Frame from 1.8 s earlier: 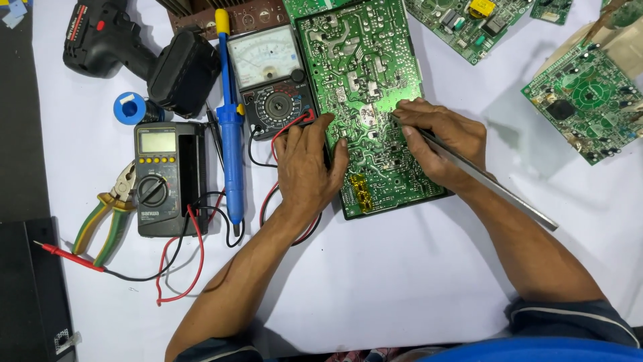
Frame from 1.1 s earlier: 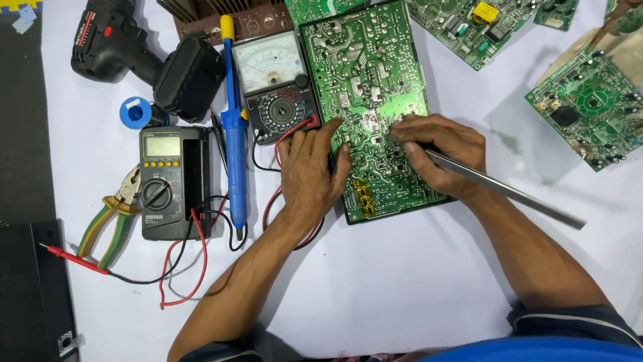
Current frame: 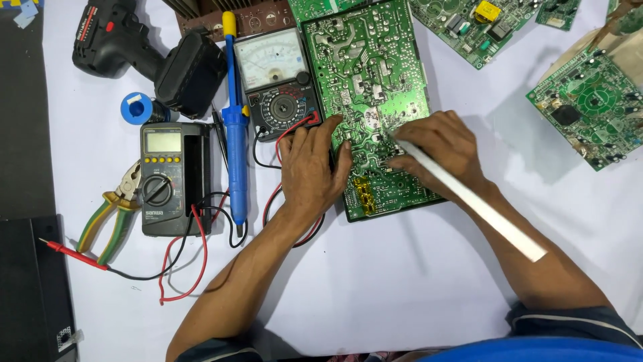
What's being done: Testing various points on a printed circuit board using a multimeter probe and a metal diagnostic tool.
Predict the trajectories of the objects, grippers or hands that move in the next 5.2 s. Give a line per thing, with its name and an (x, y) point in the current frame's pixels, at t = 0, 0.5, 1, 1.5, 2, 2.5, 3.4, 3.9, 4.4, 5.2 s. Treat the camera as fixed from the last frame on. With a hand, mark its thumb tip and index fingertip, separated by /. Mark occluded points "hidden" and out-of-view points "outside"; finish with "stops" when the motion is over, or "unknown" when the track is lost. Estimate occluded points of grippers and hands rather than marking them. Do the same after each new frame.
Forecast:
long metal tweezers: (468, 198) (441, 213) (452, 200) (459, 205) (494, 206) (497, 207) (455, 221) (474, 219) (471, 224) (470, 216)
right hand: (391, 157)/(399, 141) (370, 167)/(369, 156) (377, 157)/(371, 148) (396, 155)/(389, 151) (414, 154)/(407, 157) (416, 168)/(412, 159) (402, 170)/(397, 162) (410, 170)/(404, 164) (404, 178)/(398, 173) (410, 165)/(405, 157)

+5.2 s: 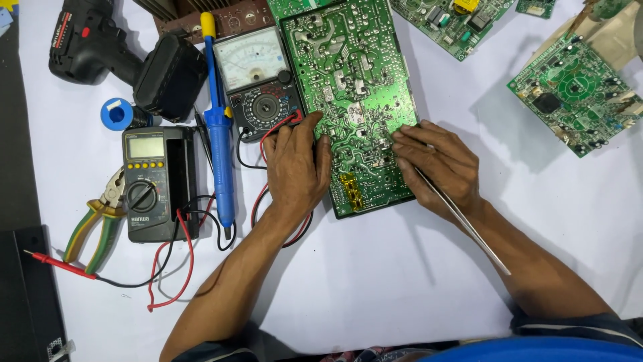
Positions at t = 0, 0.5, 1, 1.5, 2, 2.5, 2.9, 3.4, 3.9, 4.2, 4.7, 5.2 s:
long metal tweezers: (454, 209) (451, 201) (456, 196) (475, 203) (452, 247) (474, 210) (442, 246) (429, 247) (429, 248) (430, 233) (436, 249) (420, 244)
left hand: (324, 138)/(320, 114) (323, 138)/(319, 114) (324, 138)/(320, 114) (323, 138)/(318, 114) (322, 138)/(318, 116) (314, 135)/(310, 121) (314, 135)/(313, 128) stops
right hand: (394, 161)/(388, 153) (388, 165)/(381, 151) (392, 159)/(386, 145) (400, 157)/(394, 151) (399, 179)/(397, 176) (413, 157)/(411, 150) (400, 179)/(400, 172) (393, 183)/(395, 178) (389, 184)/(387, 176) (376, 183)/(373, 173) (375, 194)/(370, 185) (367, 196)/(362, 182)

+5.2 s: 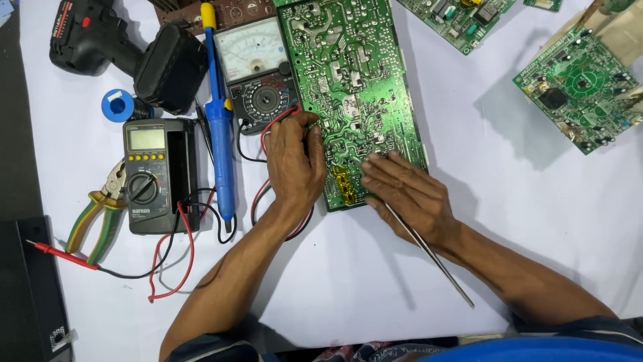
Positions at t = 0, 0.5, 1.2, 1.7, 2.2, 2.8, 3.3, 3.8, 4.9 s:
long metal tweezers: (419, 240) (417, 236) (434, 202) (417, 180) (407, 176) (399, 164) (415, 159) (404, 160) (409, 149)
left hand: (316, 131)/(315, 123) (317, 130)/(316, 122) (314, 129)/(301, 108) (314, 132)/(298, 100) stops
right hand: (366, 191)/(362, 177) (364, 188)/(357, 173) (356, 161)/(349, 153) (349, 146)/(342, 134) (342, 138)/(333, 133) (335, 131)/(327, 122) (338, 132)/(331, 125) (334, 130)/(326, 120) (339, 114)/(330, 111)

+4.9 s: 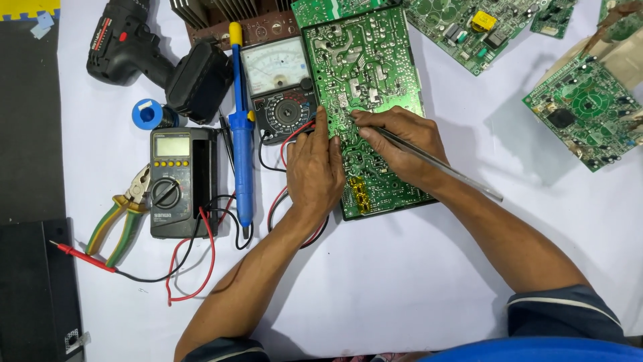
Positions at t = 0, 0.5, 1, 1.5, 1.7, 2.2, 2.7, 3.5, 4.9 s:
long metal tweezers: (428, 159) (427, 159) (444, 159) (448, 166) (454, 162) (447, 184) (445, 183) (418, 211) (482, 173)
right hand: (362, 125)/(354, 122) (356, 130)/(352, 122) (365, 142)/(359, 137) (368, 146)/(362, 137) (369, 151)/(364, 142) (374, 153)/(372, 147) (377, 148)/(372, 143) (363, 162)/(361, 158) (399, 151)/(395, 146)

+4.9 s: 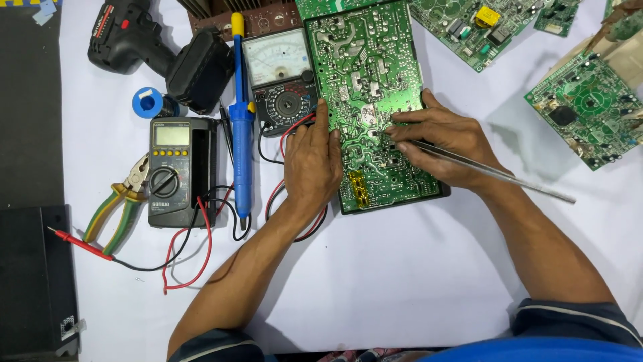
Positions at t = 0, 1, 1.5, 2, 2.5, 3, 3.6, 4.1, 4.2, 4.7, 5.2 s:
long metal tweezers: (480, 168) (452, 189) (449, 192) (461, 199) (446, 204) (452, 213) (455, 218) (440, 214) (445, 214) (453, 214) (434, 207)
right hand: (398, 145)/(394, 141) (399, 142)/(399, 135) (401, 145)/(403, 139) (406, 146)/(408, 147) (400, 153)/(404, 153) (392, 164)/(394, 162) (390, 168)/(391, 166) (384, 169)/(386, 164) (387, 164)/(389, 159) (383, 179)/(382, 177) (378, 172)/(374, 165)

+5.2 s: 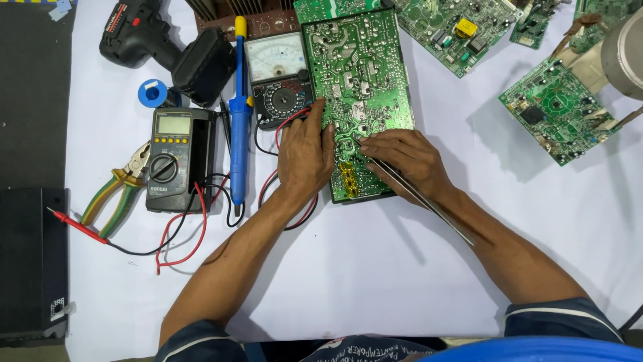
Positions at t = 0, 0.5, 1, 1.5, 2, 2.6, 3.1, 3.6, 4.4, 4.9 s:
long metal tweezers: (416, 194) (424, 199) (449, 192) (437, 202) (441, 214) (447, 209) (437, 187) (440, 180) (442, 170) (440, 178)
right hand: (365, 161)/(362, 154) (377, 153)/(376, 146) (385, 150)/(383, 149) (382, 156)/(380, 156) (382, 162)/(381, 167) (386, 160)/(384, 164) (382, 146)/(380, 141) (385, 139)/(382, 133) (387, 133)/(385, 121) (389, 135)/(387, 130)

